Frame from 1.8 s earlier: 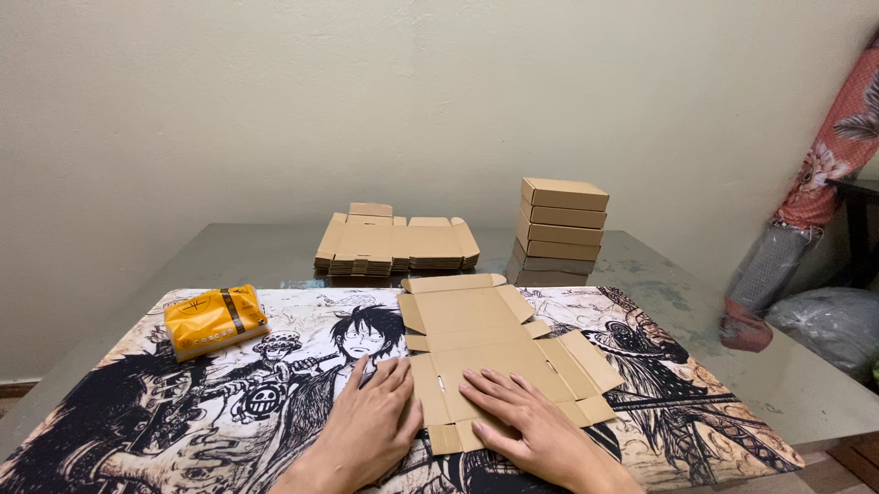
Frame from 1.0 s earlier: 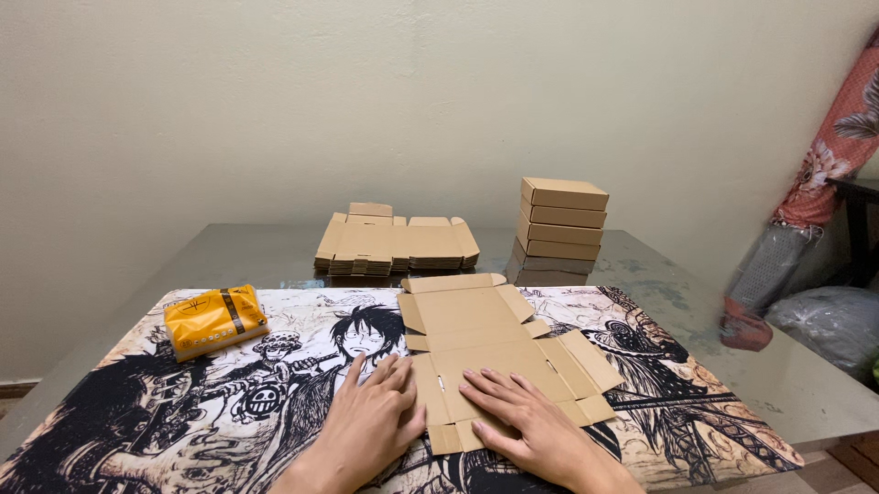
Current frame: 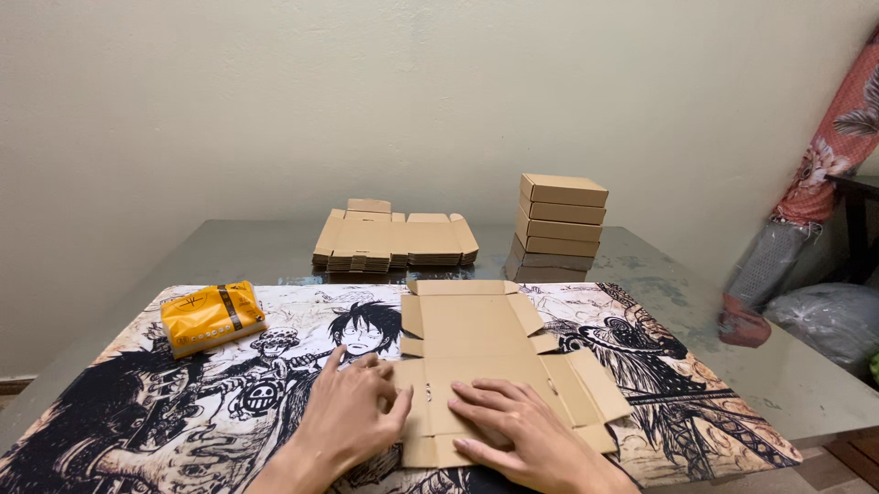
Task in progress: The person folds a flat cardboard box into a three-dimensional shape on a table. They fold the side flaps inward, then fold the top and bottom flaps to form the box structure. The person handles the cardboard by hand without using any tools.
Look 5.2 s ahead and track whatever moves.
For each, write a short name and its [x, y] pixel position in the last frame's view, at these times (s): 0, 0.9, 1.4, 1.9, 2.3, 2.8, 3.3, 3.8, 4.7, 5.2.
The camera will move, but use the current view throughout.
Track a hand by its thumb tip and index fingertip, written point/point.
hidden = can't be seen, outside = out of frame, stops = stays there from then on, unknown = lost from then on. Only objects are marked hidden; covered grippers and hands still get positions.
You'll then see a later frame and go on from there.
flat brown cardboard box blank: [478, 369] [457, 382] stops
left hand: [412, 403]/[388, 435] [420, 402]/[404, 421] [422, 403]/[401, 377] [424, 406]/[408, 366] [424, 407]/[405, 367] [425, 407]/[404, 365] [426, 404]/[412, 385] [428, 405]/[409, 397] [432, 411]/[424, 389] [434, 412]/[426, 395]
right hand: [458, 454]/[447, 410] [497, 401]/[499, 382] [503, 398]/[508, 365] [503, 400]/[506, 365] [503, 401]/[506, 366] [503, 400]/[506, 367] [510, 395]/[506, 373] [505, 399]/[507, 387] [497, 403]/[492, 382] [490, 400]/[486, 386]

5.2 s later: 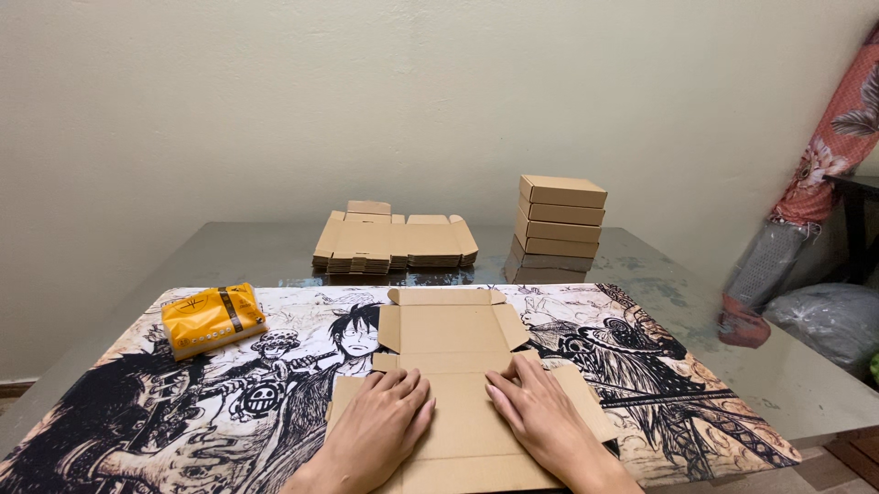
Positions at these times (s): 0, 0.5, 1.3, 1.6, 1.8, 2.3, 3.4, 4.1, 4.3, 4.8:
left hand: [435, 412]/[427, 395] [439, 421]/[448, 391] [455, 393]/[440, 406] [467, 380]/[451, 390] [467, 361]/[450, 374] [445, 349]/[421, 326] [427, 330]/[415, 336] [423, 327]/[415, 313] [406, 340]/[413, 313] [404, 343]/[416, 314]
right hand: [491, 400]/[487, 386] [479, 408]/[473, 381] [489, 374]/[497, 349] [496, 347]/[507, 350] [490, 335]/[497, 332] [493, 336]/[503, 345] [482, 333]/[487, 316] [491, 321]/[488, 320] [496, 321]/[500, 334] [508, 330]/[492, 318]

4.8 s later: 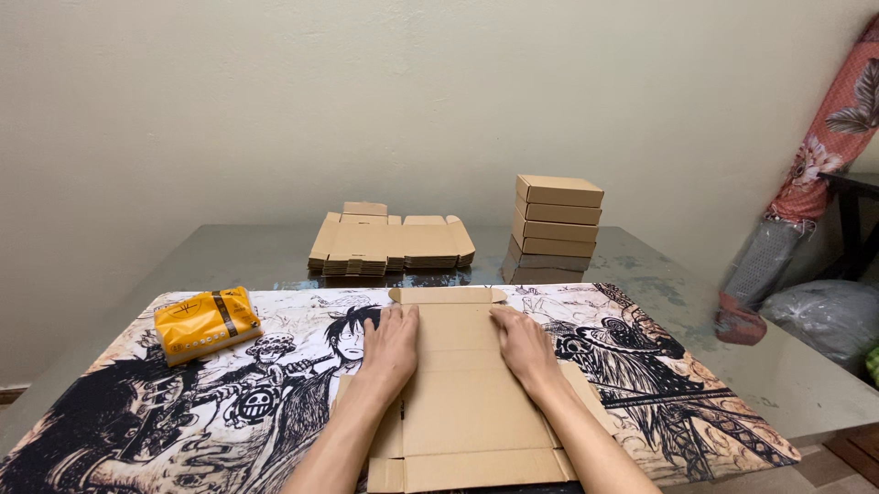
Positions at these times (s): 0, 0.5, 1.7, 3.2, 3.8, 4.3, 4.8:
flat brown cardboard box blank: [457, 379] [459, 379] [473, 391] stops
left hand: [402, 345]/[414, 315] [415, 340]/[418, 321] [439, 340]/[427, 333] [435, 335]/[425, 327] [443, 340]/[445, 333] [442, 336]/[446, 329] [435, 334]/[427, 347]
right hand: [506, 330]/[490, 319] [508, 335]/[487, 308] [483, 324]/[490, 311] [489, 322]/[490, 328] [479, 324]/[485, 338] [487, 324]/[491, 337] [488, 321]/[493, 334]

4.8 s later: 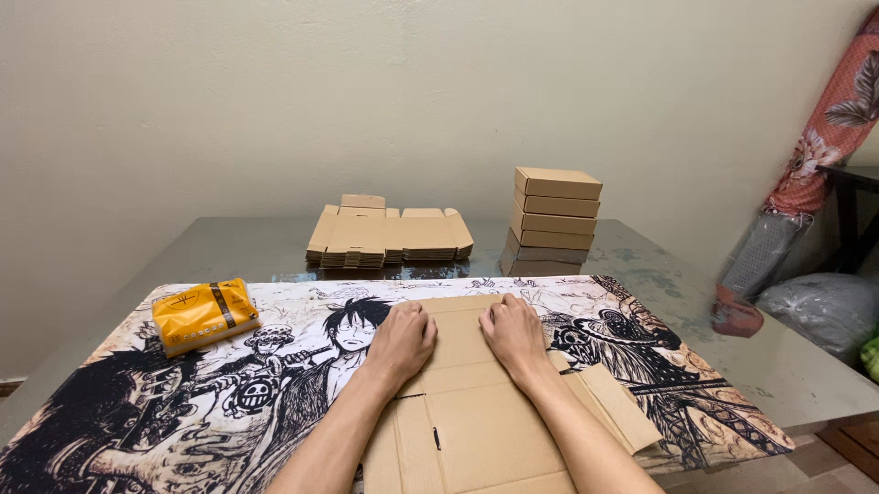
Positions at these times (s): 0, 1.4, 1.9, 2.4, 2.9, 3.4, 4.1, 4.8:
flat brown cardboard box blank: [472, 388] [533, 370] [509, 357] [492, 359] [476, 363] stops
left hand: [434, 326]/[426, 339] [486, 389]/[455, 414] [446, 342]/[432, 329] [440, 343]/[426, 326] [465, 336]/[461, 318] [481, 342]/[473, 323] stops
right hand: [486, 313]/[492, 326] [442, 325]/[439, 330] [446, 320]/[448, 312] [480, 333]/[475, 311] [464, 330]/[460, 321] [484, 324]/[494, 310] [514, 327]/[523, 315] [541, 324]/[546, 337]

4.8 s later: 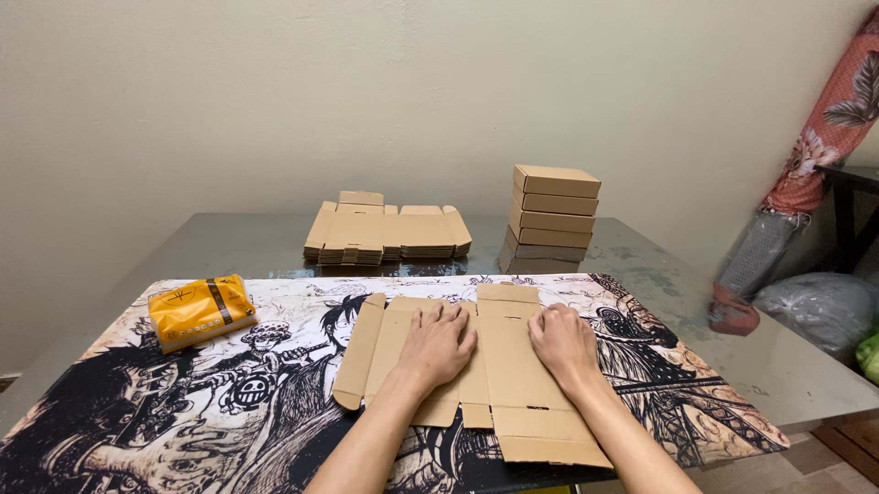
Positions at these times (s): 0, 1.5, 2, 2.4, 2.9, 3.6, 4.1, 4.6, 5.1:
flat brown cardboard box blank: [471, 360] [472, 359] [472, 360] [471, 360] [470, 358] [461, 362] [455, 349] [452, 340] [449, 341]
left hand: [474, 338]/[467, 318] [478, 339]/[475, 321] [496, 349]/[485, 325] [499, 348]/[493, 342] [539, 412]/[504, 357] [522, 458]/[511, 388] [411, 421]/[410, 368] [403, 404]/[414, 364] [445, 421]/[445, 374]
right hand: [535, 321]/[541, 334] [537, 335]/[542, 327] [536, 337]/[542, 324] [543, 339]/[544, 328] [545, 340]/[546, 332] [573, 416]/[553, 352] [566, 399]/[549, 355] [561, 379]/[548, 352] [530, 388]/[548, 347]

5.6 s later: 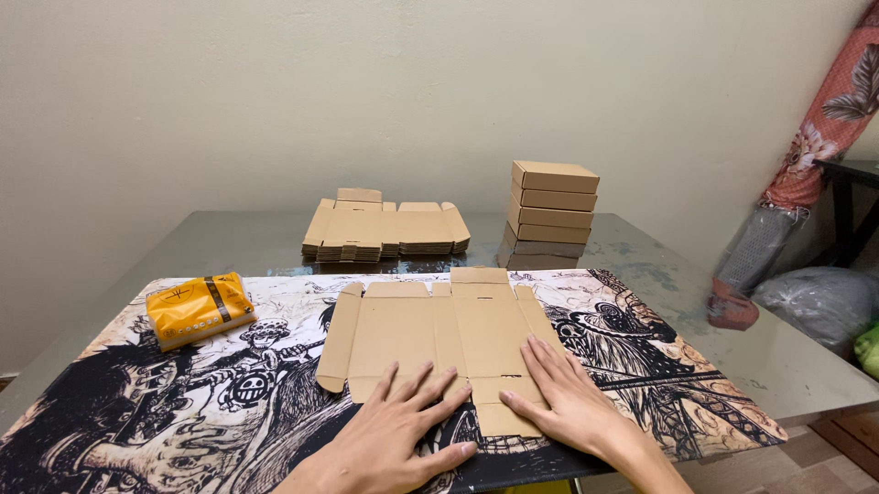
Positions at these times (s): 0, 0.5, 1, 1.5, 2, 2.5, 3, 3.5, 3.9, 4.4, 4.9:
left hand: [472, 455]/[474, 391] [476, 471]/[496, 420] [493, 470]/[485, 434] [493, 471]/[510, 426] [494, 475]/[511, 426] [495, 478]/[511, 427] [494, 478]/[512, 426] [496, 479]/[512, 425] [497, 480]/[512, 425] [498, 476]/[509, 423] [497, 475]/[506, 420]

